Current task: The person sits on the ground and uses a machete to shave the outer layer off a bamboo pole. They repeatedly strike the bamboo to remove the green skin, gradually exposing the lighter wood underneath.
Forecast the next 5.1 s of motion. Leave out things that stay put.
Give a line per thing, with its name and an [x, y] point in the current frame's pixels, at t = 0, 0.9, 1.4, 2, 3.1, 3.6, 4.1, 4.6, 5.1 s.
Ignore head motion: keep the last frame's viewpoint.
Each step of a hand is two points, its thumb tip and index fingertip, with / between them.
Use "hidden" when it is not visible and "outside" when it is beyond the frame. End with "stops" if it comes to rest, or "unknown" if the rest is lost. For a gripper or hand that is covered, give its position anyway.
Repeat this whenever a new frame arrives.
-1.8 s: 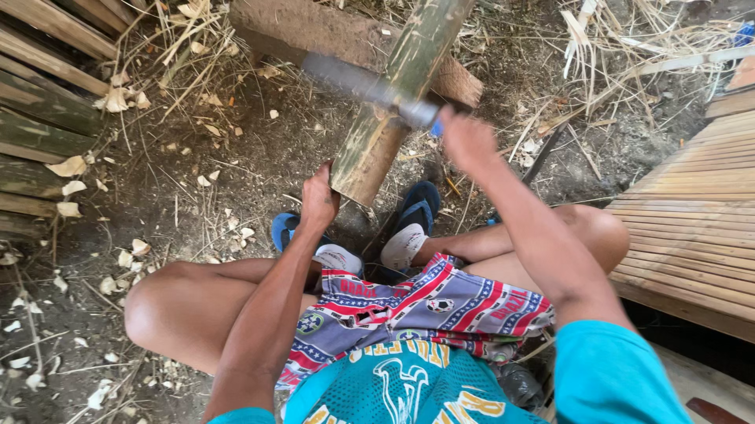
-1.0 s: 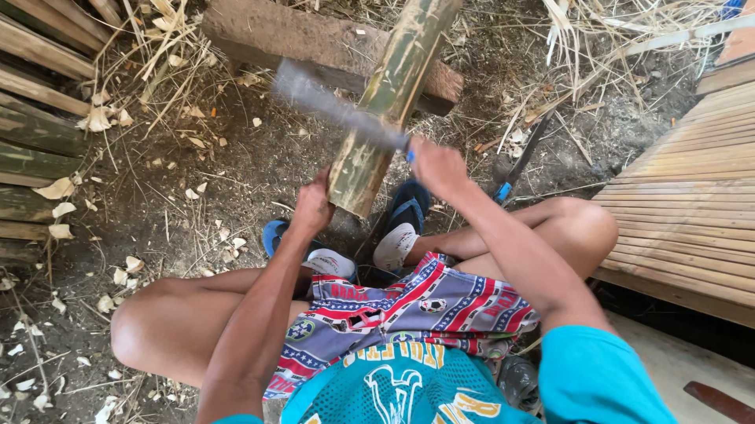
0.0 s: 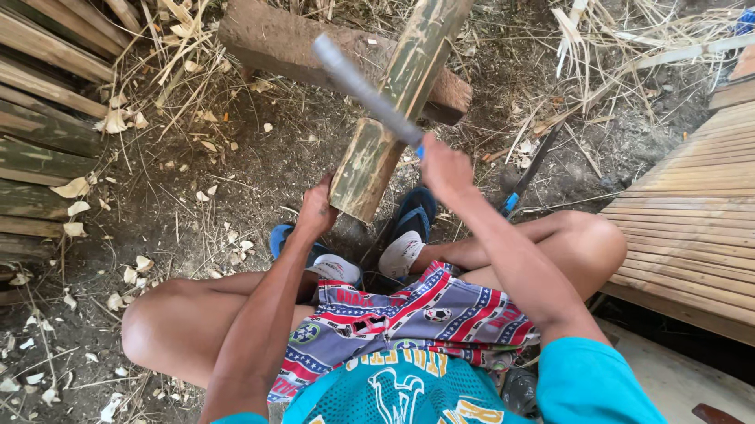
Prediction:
blue-handled machete: [381, 107] [404, 83] [435, 80] [354, 117] [319, 199] [455, 65] [356, 107] [395, 71] [329, 146]
green bamboo pole: [395, 108] [384, 109] [382, 105] [382, 114] [380, 113] [384, 115] [377, 108] stops
left hand: [336, 197]/[339, 170] [334, 196]/[338, 172] [340, 201]/[339, 178] [317, 201]/[322, 166] [328, 192]/[327, 170] [331, 194]/[332, 169] [326, 191]/[329, 170] [330, 192]/[334, 176] [331, 191]/[335, 179]
right hand: [430, 153]/[431, 149] [435, 144]/[436, 137] [463, 140]/[473, 126] [408, 162]/[412, 155] [397, 188]/[393, 182] [465, 114]/[474, 97] [411, 158]/[409, 149] [441, 121]/[441, 114] [396, 180]/[395, 170]

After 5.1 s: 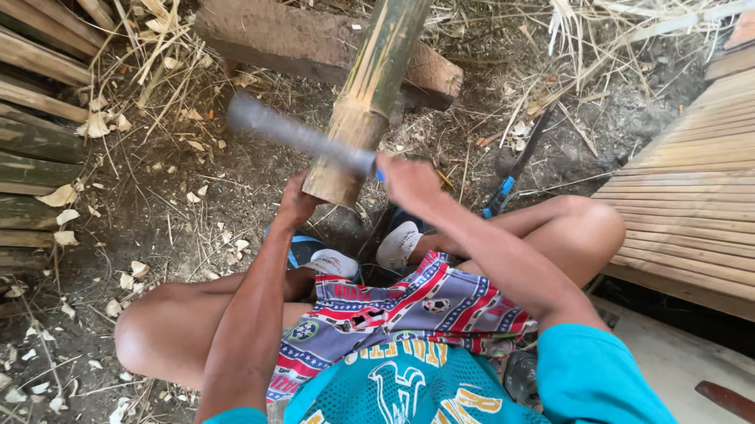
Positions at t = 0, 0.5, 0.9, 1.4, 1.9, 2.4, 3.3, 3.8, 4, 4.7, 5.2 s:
blue-handled machete: [321, 144] [358, 104] [406, 67] [334, 124] [381, 57] [323, 131] [351, 115] [375, 76] [321, 196] [342, 115] [333, 161]
green bamboo pole: [366, 100] [372, 101] [377, 103] [368, 103] [369, 101] [362, 97] [383, 102] [381, 100] [378, 106] [375, 103] [372, 103]
left hand: [326, 189]/[330, 177] [334, 193]/[337, 179] [319, 199]/[322, 159] [309, 189]/[317, 166] [313, 190]/[317, 165] [317, 189]/[315, 168] [325, 196]/[327, 167] [328, 197]/[330, 162] [333, 191]/[329, 162] [333, 195]/[329, 166] [335, 198]/[331, 171]
right hand: [391, 175]/[389, 165] [427, 132]/[428, 123] [438, 129]/[444, 115] [400, 162]/[397, 155] [432, 108]/[432, 97] [399, 163]/[394, 153] [414, 143]/[415, 132] [437, 119]/[433, 110] [401, 174]/[395, 165] [411, 154]/[408, 143] [407, 163]/[405, 159]

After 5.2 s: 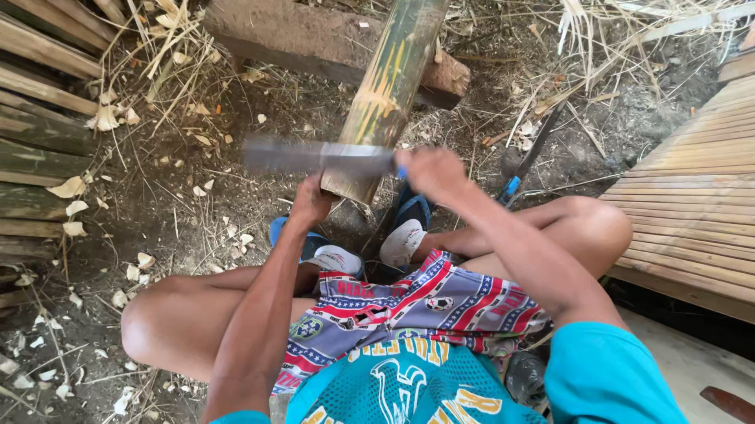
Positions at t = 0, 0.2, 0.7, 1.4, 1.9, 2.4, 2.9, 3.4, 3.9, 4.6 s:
blue-handled machete: [340, 158] [464, 47] [323, 187] [376, 89] [329, 173] [318, 159] [351, 93] [408, 71] [342, 116] [354, 101]
left hand: [340, 195]/[337, 167] [345, 201]/[344, 170] [334, 176]/[331, 151] [324, 188]/[329, 162] [330, 188]/[330, 167] [330, 185]/[330, 175] [325, 181]/[333, 165] [328, 193]/[332, 161] [321, 193]/[324, 161] [321, 190]/[325, 161]
right hand: [414, 162]/[412, 158] [474, 102]/[480, 88] [395, 189]/[393, 181] [437, 144]/[432, 130] [411, 173]/[404, 173] [392, 183]/[390, 176] [414, 139]/[417, 134] [444, 127]/[451, 111] [415, 161]/[410, 155] [413, 148]/[413, 137]

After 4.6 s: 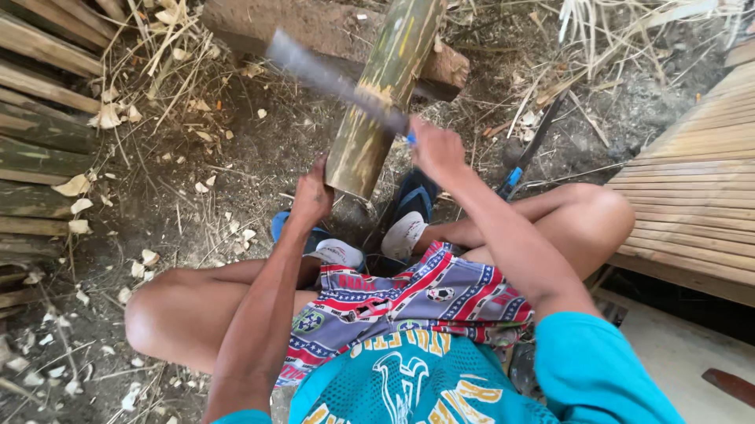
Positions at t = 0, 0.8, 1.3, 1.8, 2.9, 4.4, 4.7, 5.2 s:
blue-handled machete: [354, 94] [325, 181] [400, 53] [351, 104] [444, 54] [369, 96] [353, 100] [405, 48]
right hand: [414, 141]/[414, 130] [400, 166]/[396, 162] [434, 108]/[433, 97] [413, 155]/[412, 146] [462, 108]/[465, 99] [419, 146]/[419, 136] [413, 148]/[411, 140] [445, 112]/[448, 95]

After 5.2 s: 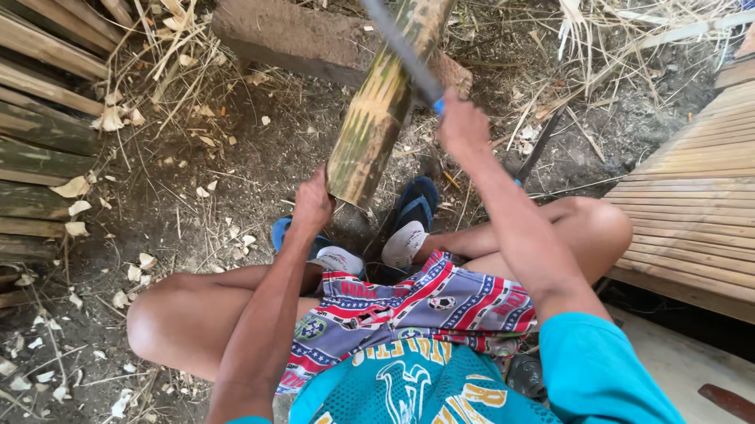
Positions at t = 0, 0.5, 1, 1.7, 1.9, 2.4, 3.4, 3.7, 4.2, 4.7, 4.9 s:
blue-handled machete: [410, 59] [337, 129] [326, 144] [466, 46] [408, 67] [370, 91] [388, 73] [402, 66] [388, 31] [383, 31] [360, 39]
green bamboo pole: [381, 102] [376, 104] [374, 107] [380, 109] [383, 107] [383, 106] [377, 107] [381, 97] [401, 62] [396, 67] [384, 69]
left hand: [326, 194]/[327, 165] [322, 190]/[324, 164] [329, 188]/[328, 171] [337, 195]/[342, 182] [333, 191]/[333, 167] [325, 196]/[328, 173] [321, 192]/[326, 172] [312, 159]/[320, 151] [400, 95]/[374, 66] [381, 85]/[390, 110] [363, 101]/[363, 106]
right hand: [449, 121]/[452, 105] [406, 166]/[400, 155] [397, 183]/[393, 170] [475, 92]/[483, 79] [450, 124]/[451, 111] [425, 141]/[423, 126] [434, 132]/[437, 118] [440, 125]/[446, 103] [419, 95]/[430, 79] [415, 94]/[423, 77] [399, 101]/[407, 83]

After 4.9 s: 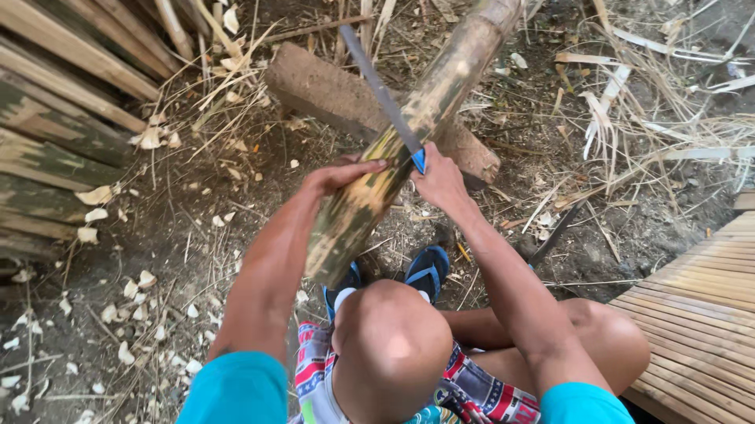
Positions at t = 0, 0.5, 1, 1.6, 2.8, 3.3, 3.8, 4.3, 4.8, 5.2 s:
blue-handled machete: [389, 106] [347, 124] [377, 102] [324, 127] [303, 167] [335, 123] [423, 80] [433, 113] [353, 121] [338, 134]
green bamboo pole: [407, 135] [351, 154] [324, 173] [325, 176] [326, 179] [328, 175] [330, 176] [335, 177] [334, 184] [332, 188]
left hand: [381, 165]/[380, 165] [320, 234]/[287, 184] [299, 269]/[252, 211] [306, 257]/[258, 212] [307, 254]/[258, 214] [304, 253]/[256, 217] [307, 253]/[257, 213] [312, 256]/[260, 213] [305, 263]/[267, 219] [312, 264]/[267, 217]
right hand: [417, 170]/[427, 155] [390, 172]/[398, 153] [409, 151]/[425, 135] [388, 164]/[389, 151] [380, 188]/[371, 165] [407, 161]/[407, 161] [439, 126]/[449, 125] [435, 169]/[454, 164] [382, 172]/[400, 164] [387, 179]/[398, 168]

